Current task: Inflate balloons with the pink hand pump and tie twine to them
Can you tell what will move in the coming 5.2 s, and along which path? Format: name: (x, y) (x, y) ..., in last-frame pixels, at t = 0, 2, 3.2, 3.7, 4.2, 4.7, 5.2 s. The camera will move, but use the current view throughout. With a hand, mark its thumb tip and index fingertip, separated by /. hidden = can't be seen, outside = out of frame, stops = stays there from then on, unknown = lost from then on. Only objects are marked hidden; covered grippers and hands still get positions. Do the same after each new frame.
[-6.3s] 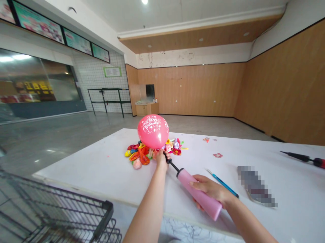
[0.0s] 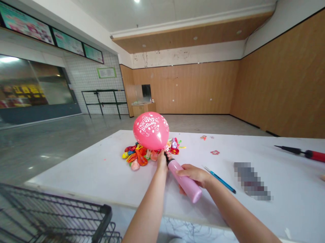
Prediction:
pink Happy Birthday balloon: hidden (150, 130) (151, 130) (173, 129) (183, 125) (191, 124) (190, 125)
pink hand pump: (182, 179) (206, 144) (216, 167) stops
right hand: (175, 172)/(177, 172) (205, 137)/(206, 129) (198, 147)/(197, 140) (181, 152)/(178, 159) (188, 152)/(190, 155) stops

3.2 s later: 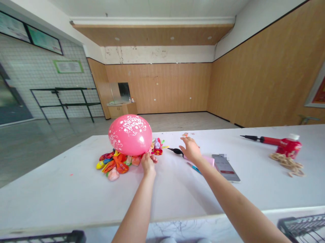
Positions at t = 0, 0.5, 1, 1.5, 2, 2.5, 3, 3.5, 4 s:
pink Happy Birthday balloon: (131, 135) (155, 132) (164, 126) (172, 124) (172, 126) (172, 125) (153, 135) (149, 140) (144, 144)
left hand: (150, 151)/(150, 155) (163, 152)/(164, 158) (173, 156)/(173, 163) (173, 153)/(173, 157) (175, 157)/(173, 158) (172, 157)/(172, 160) (158, 160)/(158, 164) (153, 168)/(154, 173) (154, 169)/(154, 174)
right hand: (180, 147)/(180, 140) (164, 154)/(162, 162) (172, 153)/(174, 155) (172, 152)/(174, 155) (172, 152)/(174, 155) (170, 153)/(173, 157) (168, 164)/(168, 161) outside outside

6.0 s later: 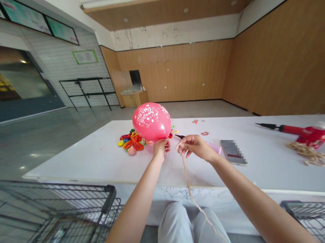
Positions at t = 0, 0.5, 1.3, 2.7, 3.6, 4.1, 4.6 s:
pink Happy Birthday balloon: hidden (157, 120) (168, 120) (169, 119) (173, 118) (171, 119) (153, 120)
long strand of twine: (189, 189) (179, 165) (184, 174) (186, 175) (187, 174) (188, 176) (189, 177)
right hand: (180, 146)/(179, 148) (174, 132)/(173, 136) (176, 132)/(177, 137) (171, 130)/(170, 132) (170, 142)/(170, 141) (173, 139)/(173, 142) (174, 138)/(173, 140)

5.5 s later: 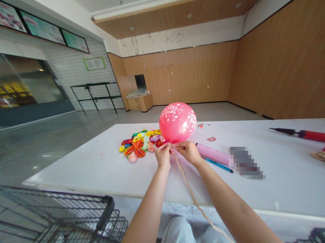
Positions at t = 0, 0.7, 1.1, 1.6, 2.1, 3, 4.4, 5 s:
pink Happy Birthday balloon: (178, 123) (180, 122) (179, 123) (179, 122) (171, 123) (174, 124) stops
left hand: (172, 142)/(171, 144) (177, 146)/(178, 146) (176, 145)/(177, 147) (174, 146)/(175, 148) (173, 144)/(173, 144) (171, 143)/(170, 144) (175, 146)/(176, 146) (175, 145)/(175, 146)
right hand: (175, 148)/(173, 149) (178, 144)/(177, 145) (177, 144)/(177, 146) (174, 133)/(174, 138) (175, 146)/(175, 148) (170, 151)/(170, 151) (176, 144)/(174, 145) (177, 143)/(178, 147)

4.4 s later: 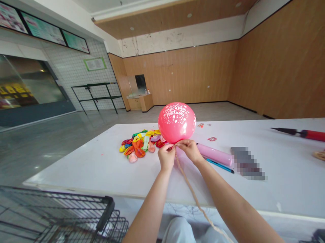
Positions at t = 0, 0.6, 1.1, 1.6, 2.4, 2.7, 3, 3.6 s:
left hand: (176, 146)/(176, 146) (175, 145)/(175, 146) (172, 145)/(173, 146) (172, 143)/(171, 145) (171, 144)/(170, 144) (170, 144)/(169, 146) (173, 144)/(172, 145) (175, 145)/(174, 145)
right hand: (177, 145)/(175, 145) (177, 144)/(178, 147) (175, 140)/(171, 140) (174, 148)/(174, 147) (173, 148)/(174, 150) (173, 150)/(172, 151) (175, 146)/(173, 147) (178, 143)/(176, 145)

